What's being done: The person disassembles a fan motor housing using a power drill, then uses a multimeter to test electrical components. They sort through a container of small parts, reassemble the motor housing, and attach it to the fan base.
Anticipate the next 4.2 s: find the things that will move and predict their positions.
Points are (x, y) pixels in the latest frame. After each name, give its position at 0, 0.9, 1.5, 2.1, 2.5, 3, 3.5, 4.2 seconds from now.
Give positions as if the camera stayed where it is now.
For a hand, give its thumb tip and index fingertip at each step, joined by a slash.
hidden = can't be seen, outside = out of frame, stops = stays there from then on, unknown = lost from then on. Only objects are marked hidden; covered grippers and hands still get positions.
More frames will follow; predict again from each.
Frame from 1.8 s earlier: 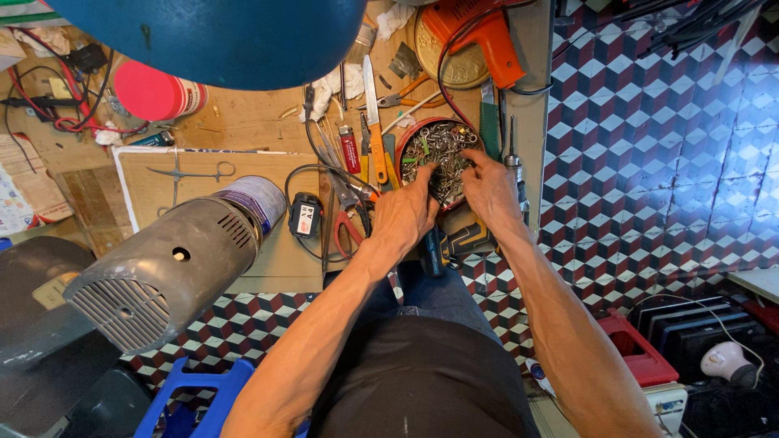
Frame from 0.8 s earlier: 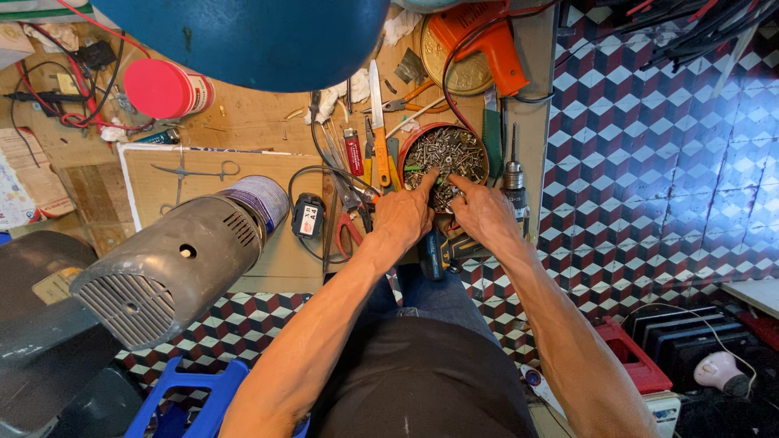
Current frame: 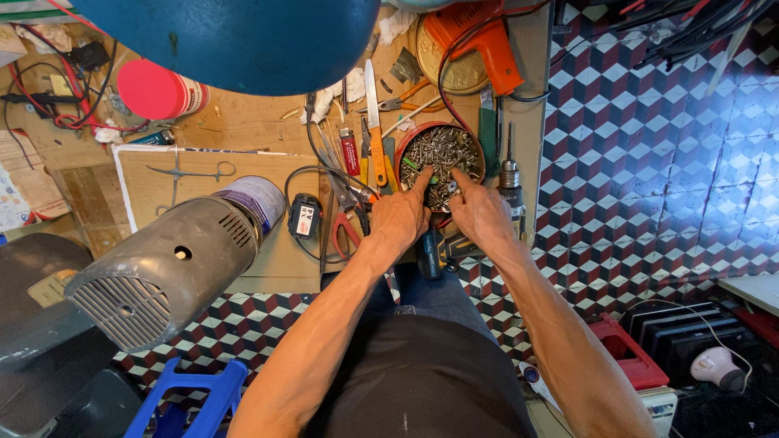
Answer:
left hand: (424, 211)/(423, 165) (424, 205)/(414, 160) (417, 206)/(401, 157) (435, 215)/(420, 163) (425, 229)/(414, 184) (428, 206)/(396, 169) (422, 214)/(395, 171) (415, 214)/(392, 168)
right hand: (462, 197)/(458, 168) (443, 177)/(432, 151) (457, 172)/(446, 155) (452, 164)/(441, 147) (444, 168)/(428, 154) (462, 178)/(451, 161) (416, 161)/(413, 150) (416, 163)/(412, 151)

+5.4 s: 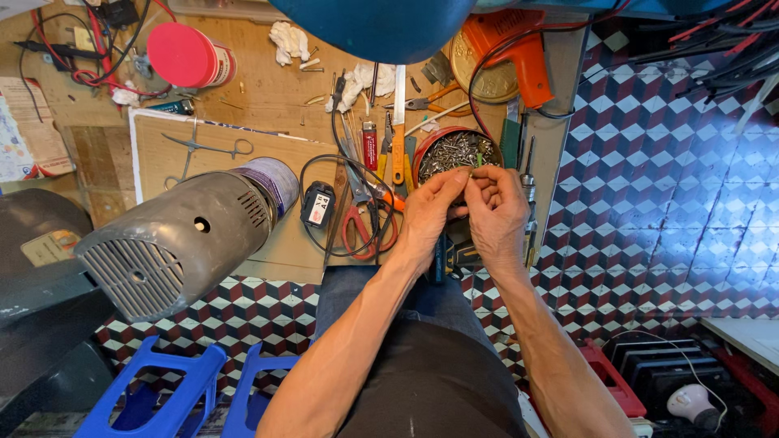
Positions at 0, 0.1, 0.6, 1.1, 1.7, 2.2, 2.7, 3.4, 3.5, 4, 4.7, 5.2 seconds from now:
yellow and black cordless drill: (469, 253) (469, 253) (469, 253) (469, 253) (469, 253) (469, 253) (469, 253) (469, 253) (469, 253) (469, 253) (504, 272) outside
small metal screw: (470, 173) (463, 174) (454, 173) (398, 161) (406, 156) (406, 160) (406, 162) (427, 185) (432, 186) (404, 218) (353, 277) (262, 361)
left hand: (457, 178)/(468, 172) (447, 177)/(461, 172) (400, 186)/(405, 169) (373, 181)/(390, 163) (382, 178)/(392, 167) (387, 184)/(395, 170) (390, 190)/(394, 173) (422, 221)/(422, 197) (426, 224)/(428, 201) (395, 232)/(395, 211) (334, 281)/(355, 266) (232, 356)/(276, 360)
right hand: (467, 180)/(474, 173) (460, 186)/(467, 175) (459, 177)/(466, 151) (425, 169)/(413, 156) (422, 170)/(410, 155) (425, 173)/(413, 164) (427, 174)/(415, 166) (443, 194)/(436, 176) (448, 196)/(440, 181) (521, 264)/(505, 267) (485, 255)/(487, 258) outside

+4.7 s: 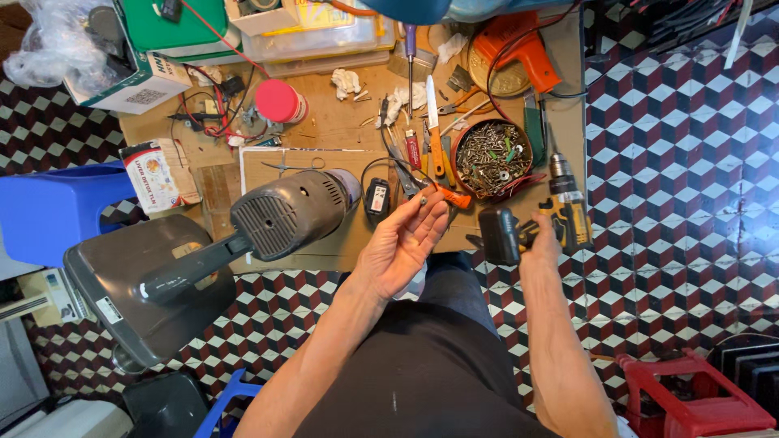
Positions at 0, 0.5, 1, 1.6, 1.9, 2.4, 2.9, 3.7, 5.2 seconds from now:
dark gray table fan body with motor housing: (265, 224) (265, 224) (265, 224) (265, 224) (265, 224) (286, 212) (293, 213) stops
yellow and black cordless drill: (554, 223) (509, 407) (407, 375) (384, 377) (377, 349) (322, 319) (292, 284) (232, 280) (203, 284)
small metal screw: (425, 200) (376, 226) (234, 210) (224, 223) (236, 205) (214, 231) (207, 227) hidden hidden
left hand: (412, 202)/(425, 193) (358, 223)/(384, 229) (213, 215)/(235, 203) (203, 220)/(227, 206) (154, 227)/(197, 193) (215, 287)/(149, 203) (206, 269)/(154, 201) (192, 270)/(132, 204) (195, 272)/(131, 198)
right hand: (533, 208)/(536, 212) (523, 420)/(576, 359) (402, 355)/(462, 301) (373, 357)/(436, 298) (353, 355)/(413, 295) (309, 339)/(301, 259) (295, 322)/(284, 239) (253, 337)/(249, 243) (225, 325)/(224, 224)

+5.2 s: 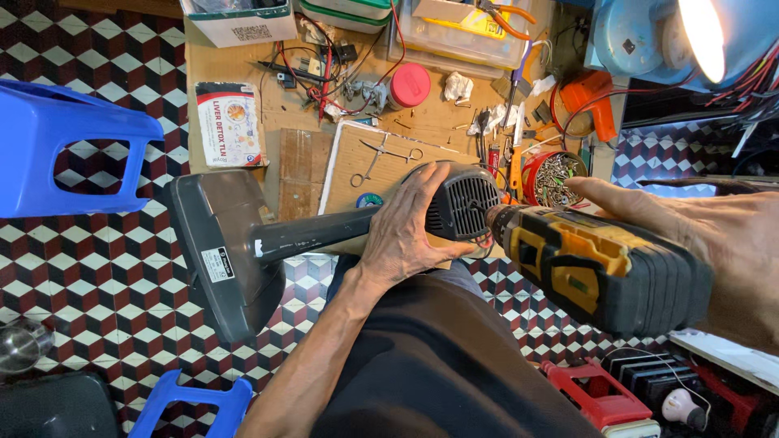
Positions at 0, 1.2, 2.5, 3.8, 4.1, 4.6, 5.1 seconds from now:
dark gray table fan body with motor housing: (448, 207) (447, 206) (477, 226) (570, 197) (577, 194) (582, 192) (472, 197)
yellow and black cordless drill: (596, 265) (600, 261) (667, 325) (613, 238) (598, 235) (593, 231) (586, 227)
left hand: (468, 252)/(443, 167) (470, 251)/(442, 167) (486, 258)/(468, 184) (550, 223)/(549, 154) (551, 219)/(559, 155) (558, 214)/(562, 151) (445, 219)/(444, 183)
right hand: (613, 304)/(566, 213) (605, 289)/(549, 188) (632, 346)/(647, 321) (631, 222)/(620, 217) (601, 226)/(581, 234) (594, 225)/(576, 247) (590, 226)/(582, 220)

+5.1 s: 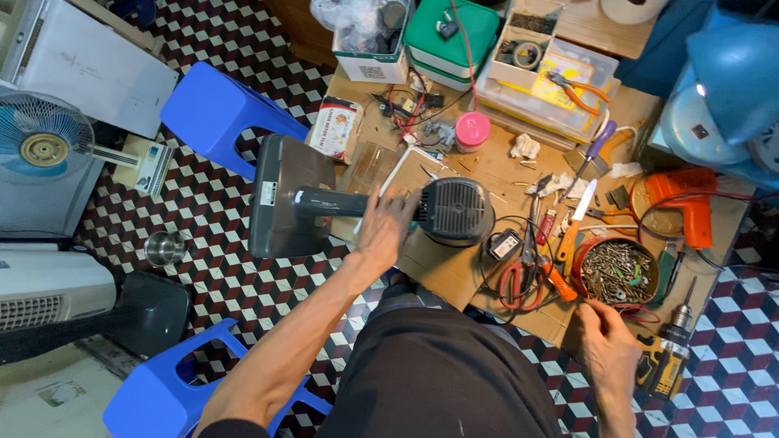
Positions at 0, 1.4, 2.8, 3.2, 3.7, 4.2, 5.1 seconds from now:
dark gray table fan body with motor housing: (432, 208) (159, 147) (291, 166) (300, 137) (311, 132) (264, 125) (271, 142)
teal tape roll: hidden (392, 210) (426, 250) stops
left hand: (414, 228)/(415, 191) (208, 165)/(192, 153) (301, 206)/(309, 193) (272, 137)/(306, 130) (312, 175)/(309, 144) (223, 97)/(207, 61) (230, 122)/(222, 95)
right hand: (589, 310)/(588, 306) (389, 224)/(374, 203) (395, 265)/(406, 252) (368, 159)/(371, 141) (371, 149)/(370, 176) (364, 164)/(360, 173) (367, 187)/(362, 195)

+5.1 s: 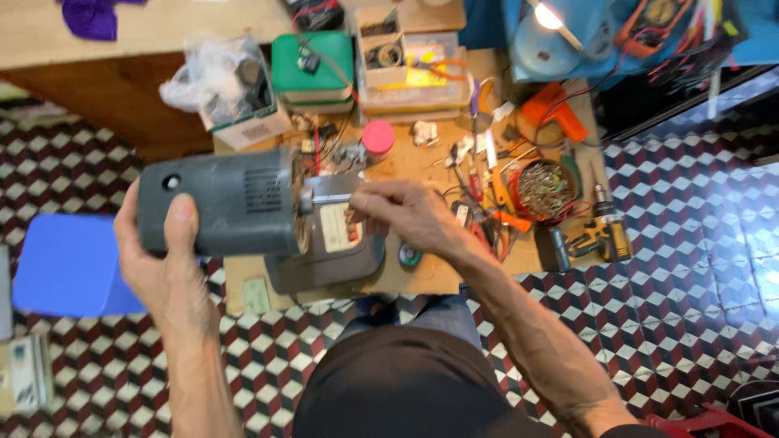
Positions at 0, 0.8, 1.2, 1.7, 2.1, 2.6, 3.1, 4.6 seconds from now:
dark gray table fan body with motor housing: (237, 209) (242, 207) (247, 192) (240, 187) (242, 195) (249, 202) (249, 203) (263, 183)
orange-handled screwdriver: (511, 221) (511, 221) (511, 221) (511, 221) (511, 221) (511, 221) (501, 218) (361, 153)
left hand: (186, 208)/(148, 191) (196, 184)/(158, 172) (185, 185)/(149, 169) (167, 171)/(137, 156) (164, 193)/(87, 186) (290, 229)/(203, 223) (294, 249)/(211, 241) (192, 125)/(174, 113)
right hand: (356, 201)/(349, 214) (350, 187)/(356, 225) (358, 173)/(357, 198) (339, 165)/(343, 197) (387, 179)/(374, 193) (570, 213)/(558, 221) (503, 230)/(509, 219) (373, 168)/(355, 141)

